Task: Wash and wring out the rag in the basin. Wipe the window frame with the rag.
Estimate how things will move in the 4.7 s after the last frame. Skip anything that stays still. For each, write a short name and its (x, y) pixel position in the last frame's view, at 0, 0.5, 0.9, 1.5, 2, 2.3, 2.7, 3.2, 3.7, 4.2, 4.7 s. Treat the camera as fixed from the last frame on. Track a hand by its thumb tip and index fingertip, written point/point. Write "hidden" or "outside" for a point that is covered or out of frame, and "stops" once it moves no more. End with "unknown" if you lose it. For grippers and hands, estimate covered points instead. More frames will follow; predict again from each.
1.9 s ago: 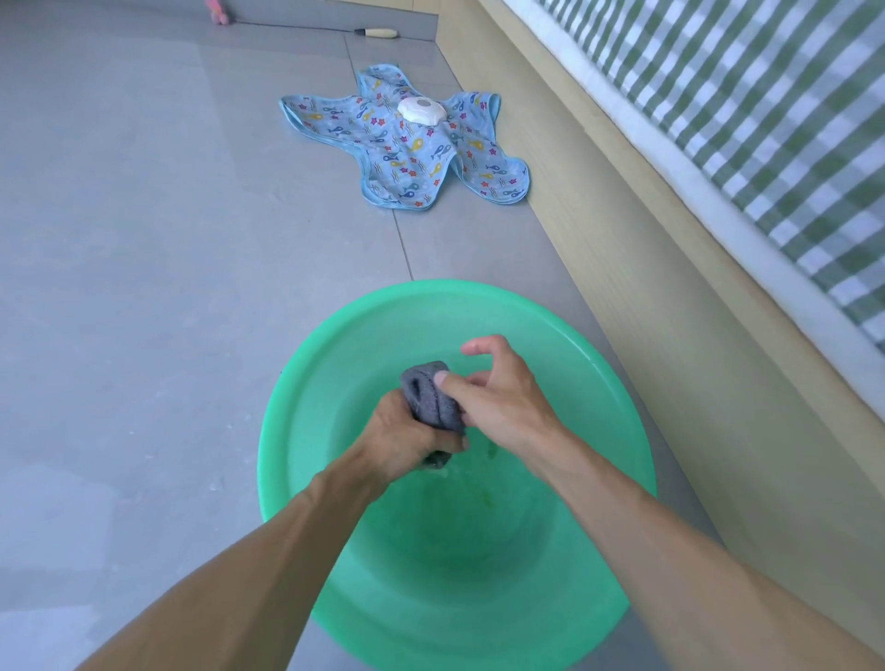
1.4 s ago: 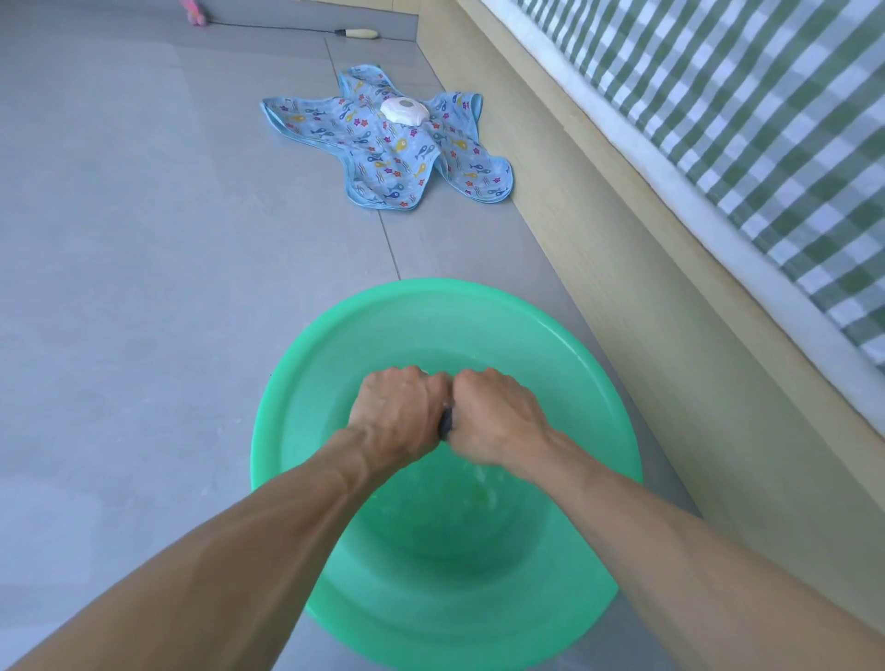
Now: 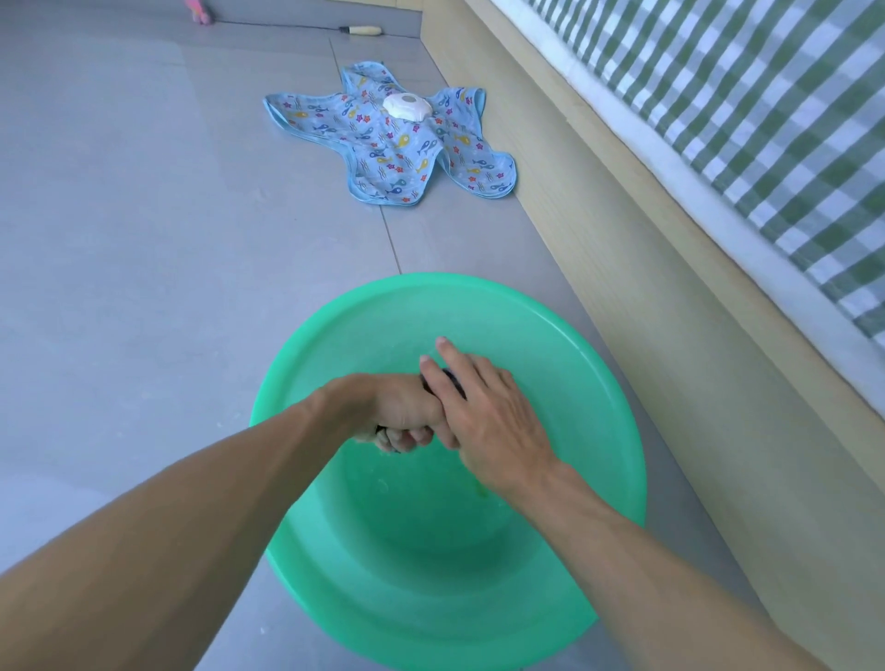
gray rag: (440, 385) (435, 408) (435, 404) (447, 354) (461, 370) (482, 83) hidden hidden hidden hidden hidden
left hand: (442, 443)/(441, 428) (420, 401)/(420, 396) (418, 394)/(418, 393) (428, 361)/(425, 351) (437, 377)/(436, 341) (509, 157)/(430, 99) unknown
right hand: (470, 433)/(434, 363) (453, 404)/(443, 392) (450, 416)/(442, 408) (452, 372)/(455, 366) (477, 389)/(458, 328) (525, 98)/(511, 40) unknown

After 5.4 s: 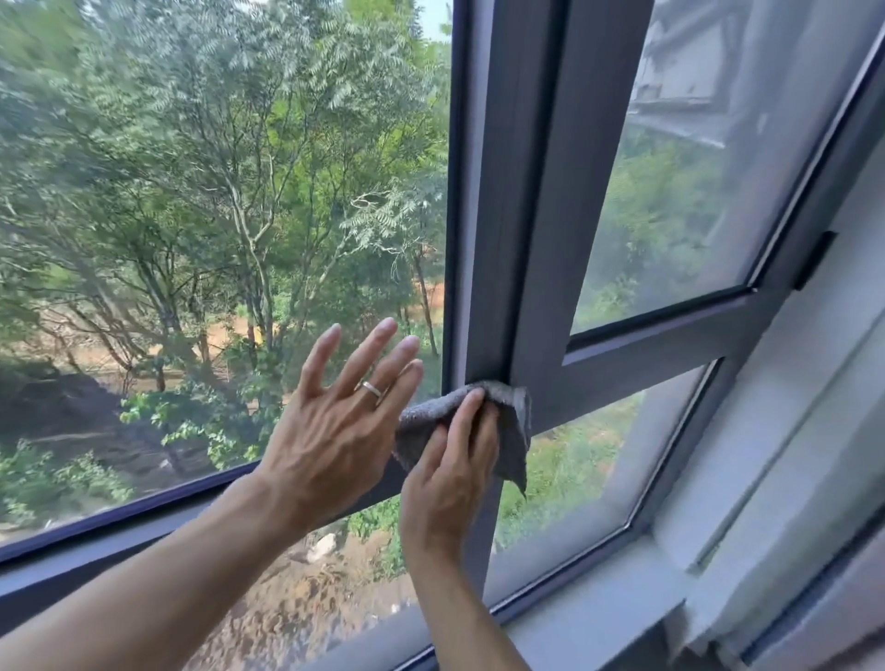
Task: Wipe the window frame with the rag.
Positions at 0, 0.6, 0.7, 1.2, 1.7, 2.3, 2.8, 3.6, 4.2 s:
gray rag: (470, 422) (443, 445) (449, 403) (450, 385) (463, 294) (519, 186) (546, 18) outside outside
left hand: (378, 415)/(403, 355) (369, 404)/(394, 335) (368, 397)/(394, 329) (369, 384)/(392, 312) (381, 297)/(400, 198) (390, 195)/(410, 55) (383, 111)/outside outside outside
right hand: (444, 421)/(476, 384) (442, 390)/(491, 406) (446, 365)/(481, 381) (449, 344)/(481, 356) (452, 236)/(485, 249) (472, 198)/(517, 147) (491, 17)/outside outside outside

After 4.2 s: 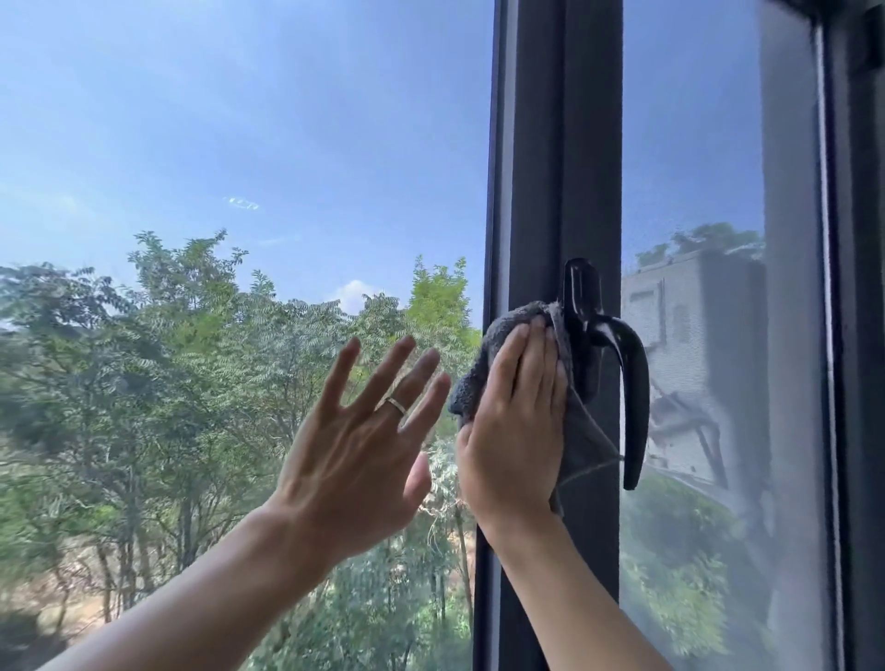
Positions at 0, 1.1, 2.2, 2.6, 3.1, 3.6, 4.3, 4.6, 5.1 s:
gray rag: (532, 387) (547, 189) (544, 76) (548, 44) outside outside outside outside outside
left hand: (427, 463)/(433, 376) (433, 264)/(428, 197) (450, 71)/outside (469, 21)/outside outside outside outside outside outside
right hand: (501, 413)/(530, 336) (499, 192)/(537, 117) (501, 47)/outside (502, 20)/outside outside outside outside outside outside

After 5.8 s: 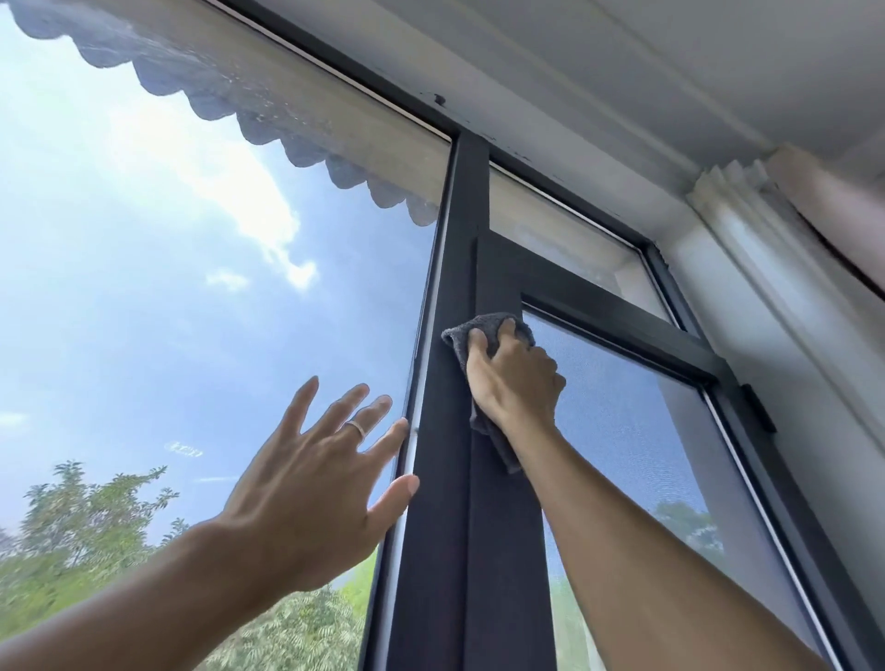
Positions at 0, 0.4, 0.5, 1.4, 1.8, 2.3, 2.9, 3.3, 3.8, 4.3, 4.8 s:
gray rag: (488, 367) (490, 395) (487, 428) (492, 535) (490, 587) outside outside outside outside hidden outside
left hand: (409, 476)/(387, 448) (414, 512)/(418, 434) (417, 545)/(414, 455) outside/(371, 610) outside/(392, 606) outside outside outside outside outside outside
right hand: (480, 329)/(510, 320) (478, 360)/(514, 345) (474, 395)/(514, 375) (477, 486)/(539, 468) (466, 541)/(526, 481) outside/(529, 603) outside outside outside outside outside

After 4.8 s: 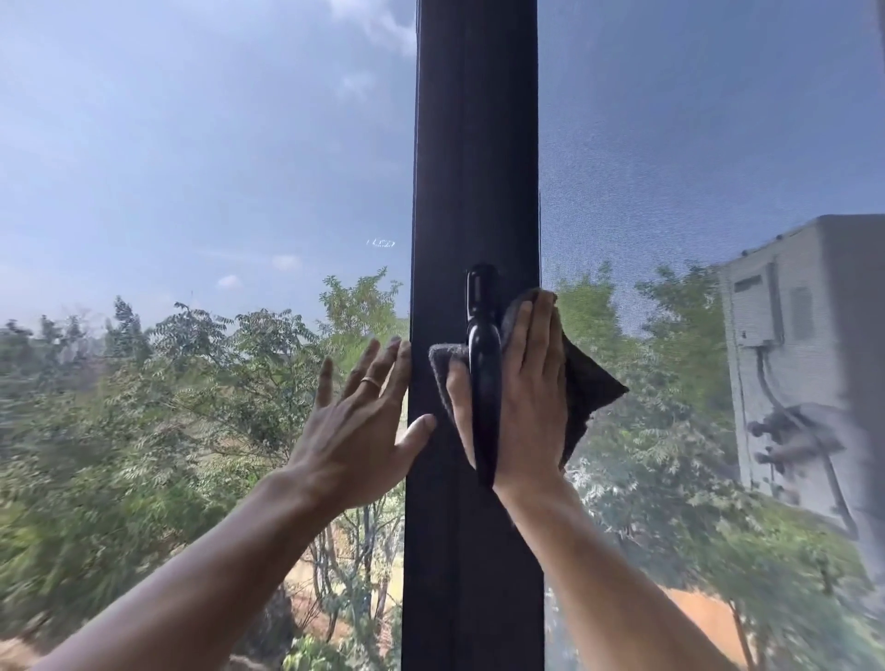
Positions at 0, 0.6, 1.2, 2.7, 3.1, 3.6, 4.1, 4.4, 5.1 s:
gray rag: (546, 380) (530, 438) (522, 581) outside outside outside outside outside outside
left hand: (431, 416)/(405, 329) (419, 463)/(398, 400) (427, 573)/(398, 492) outside outside outside outside outside outside
right hand: (467, 357)/(536, 315) (463, 414)/(529, 373) (468, 564)/(535, 515) outside outside outside outside outside outside

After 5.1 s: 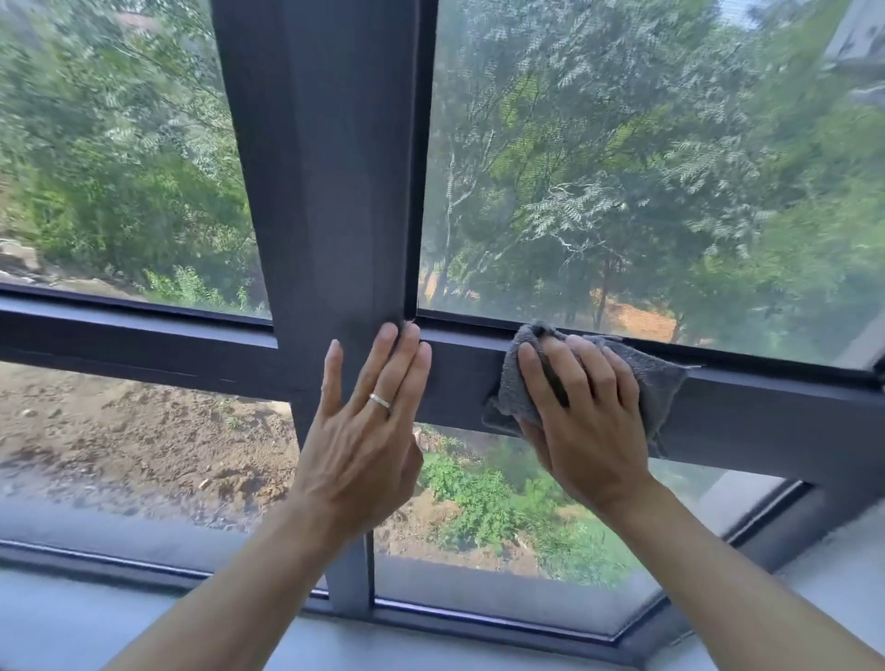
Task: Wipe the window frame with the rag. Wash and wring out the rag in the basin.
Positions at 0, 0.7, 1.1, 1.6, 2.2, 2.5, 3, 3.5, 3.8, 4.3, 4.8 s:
gray rag: (588, 385) (649, 391) (713, 399) (801, 393) (761, 417) (793, 412) (833, 432) outside hidden hidden hidden
left hand: (402, 429)/(417, 341) (552, 412)/(566, 325) (595, 411)/(612, 324) (671, 370)/(739, 295) (702, 383)/(786, 319) (705, 390)/(785, 331) (757, 398)/(804, 333) outside unknown
right hand: (523, 392)/(534, 339) (590, 389)/(617, 343) (653, 400)/(679, 353) (802, 359)/outside (805, 382)/(880, 437) (824, 383)/outside outside outside unknown

